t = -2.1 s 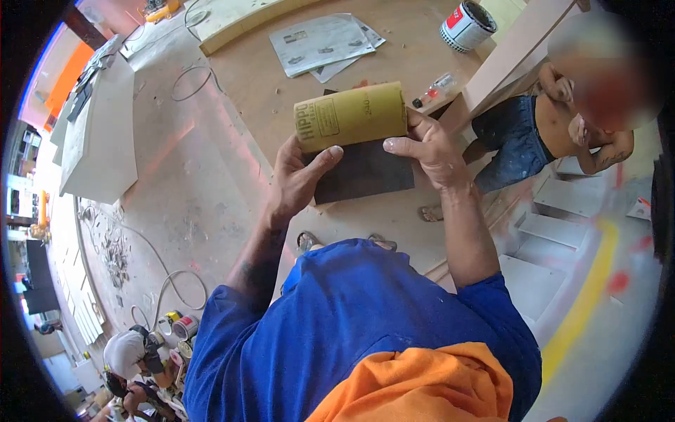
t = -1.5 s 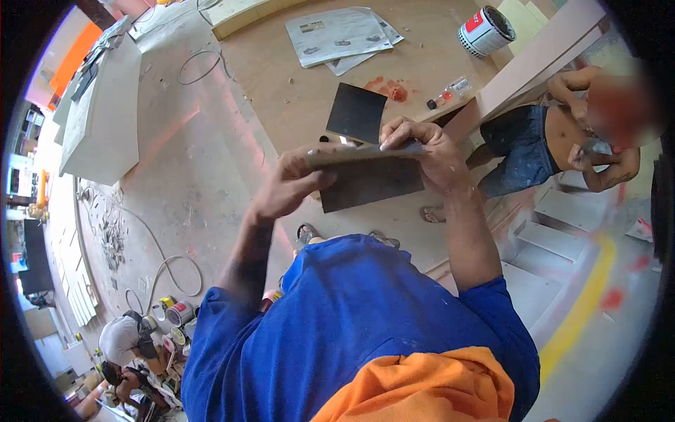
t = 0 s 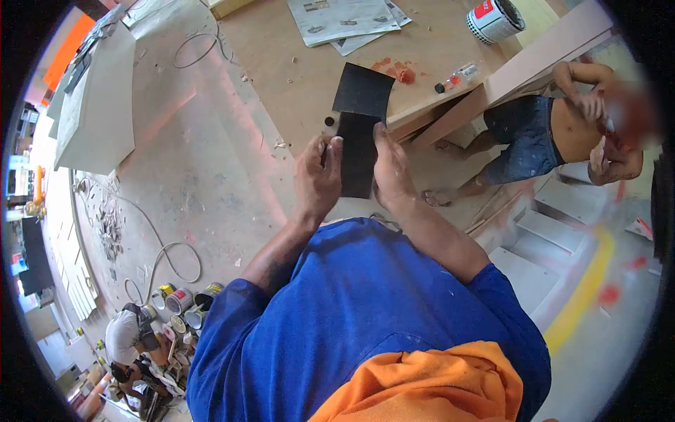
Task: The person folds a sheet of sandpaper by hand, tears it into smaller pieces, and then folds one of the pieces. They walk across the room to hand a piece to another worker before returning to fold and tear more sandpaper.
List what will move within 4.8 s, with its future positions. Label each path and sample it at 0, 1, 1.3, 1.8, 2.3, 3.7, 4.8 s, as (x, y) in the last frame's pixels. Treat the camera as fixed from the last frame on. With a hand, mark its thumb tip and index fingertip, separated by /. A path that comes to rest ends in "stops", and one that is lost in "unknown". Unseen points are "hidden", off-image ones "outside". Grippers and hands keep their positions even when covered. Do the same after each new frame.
folded black sandpaper with yellow backing: (356, 155) (308, 148) (295, 145) (252, 121) (255, 117) (190, 218) (91, 274)
curled black sandpaper sheet: (364, 91) (364, 91) (364, 91) (364, 91) (364, 91) (362, 93) (125, 85)
left hand: (337, 141)/(336, 146) (272, 127)/(302, 127) (261, 123)/(286, 120) (269, 141)/(267, 136) (265, 142)/(269, 126) (214, 216)/(211, 214) (93, 263)/(95, 264)
right hand: (379, 121)/(357, 130) (311, 141)/(309, 146) (293, 128)/(295, 137) (248, 118)/(250, 123) (247, 126)/(256, 137) (385, 88)/(389, 78) (116, 77)/(122, 70)

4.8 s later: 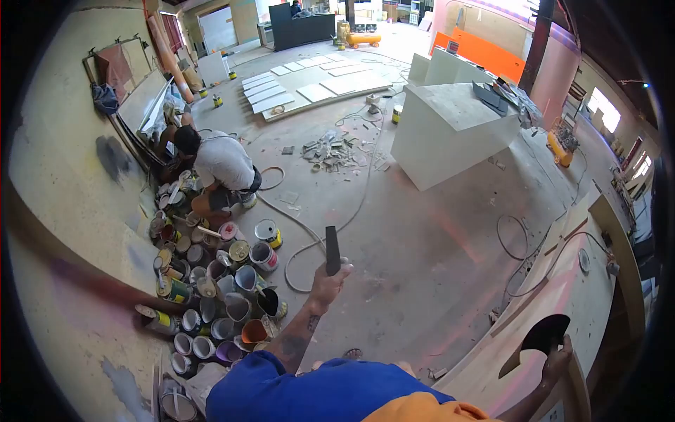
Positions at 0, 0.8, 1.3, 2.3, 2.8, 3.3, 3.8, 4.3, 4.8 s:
folded black sandpaper with yellow backing: (332, 251) (317, 125) (321, 75) (330, 66) (340, 58) (370, 55) (397, 53) (432, 58) (440, 56)
curled black sandpaper sheet: (545, 332) (437, 118) (416, 79) (390, 61) (400, 56) (446, 72) (450, 90) (450, 90) hidden
left hand: (351, 267)/(348, 263) (332, 127)/(328, 129) (330, 77)/(328, 78) (338, 67)/(336, 69) (345, 59)/(344, 61) (373, 58)/(373, 60) (399, 55)/(399, 56) (429, 60)/(431, 62) (439, 58)/(439, 58)
right hand: (559, 336)/(561, 338) (449, 108)/(451, 109) (421, 69)/(426, 73) (396, 54)/(398, 55) (402, 48)/(406, 51) (446, 72)/(445, 73) (453, 78)/(458, 79) (429, 53)/(431, 56) (438, 53)/(438, 54)

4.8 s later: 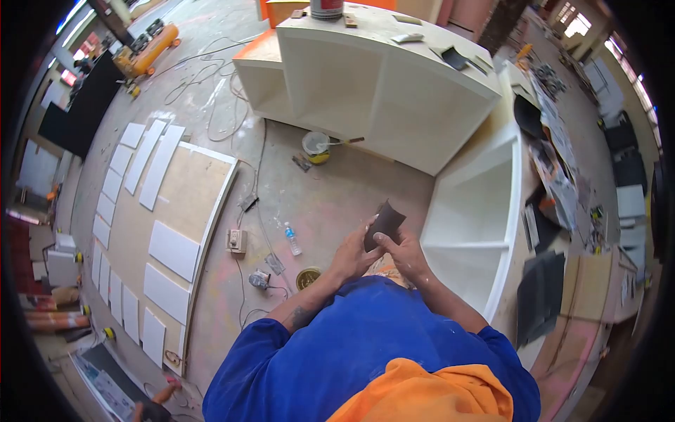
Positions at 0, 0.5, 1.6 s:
folded black sandpaper with yellow backing: (384, 226) (347, 132) (227, 89)
left hand: (387, 251)/(375, 215) (359, 140)/(343, 135) (219, 93)/(222, 95)
right hand: (379, 235)/(375, 225) (344, 129)/(338, 131) (222, 81)/(225, 89)

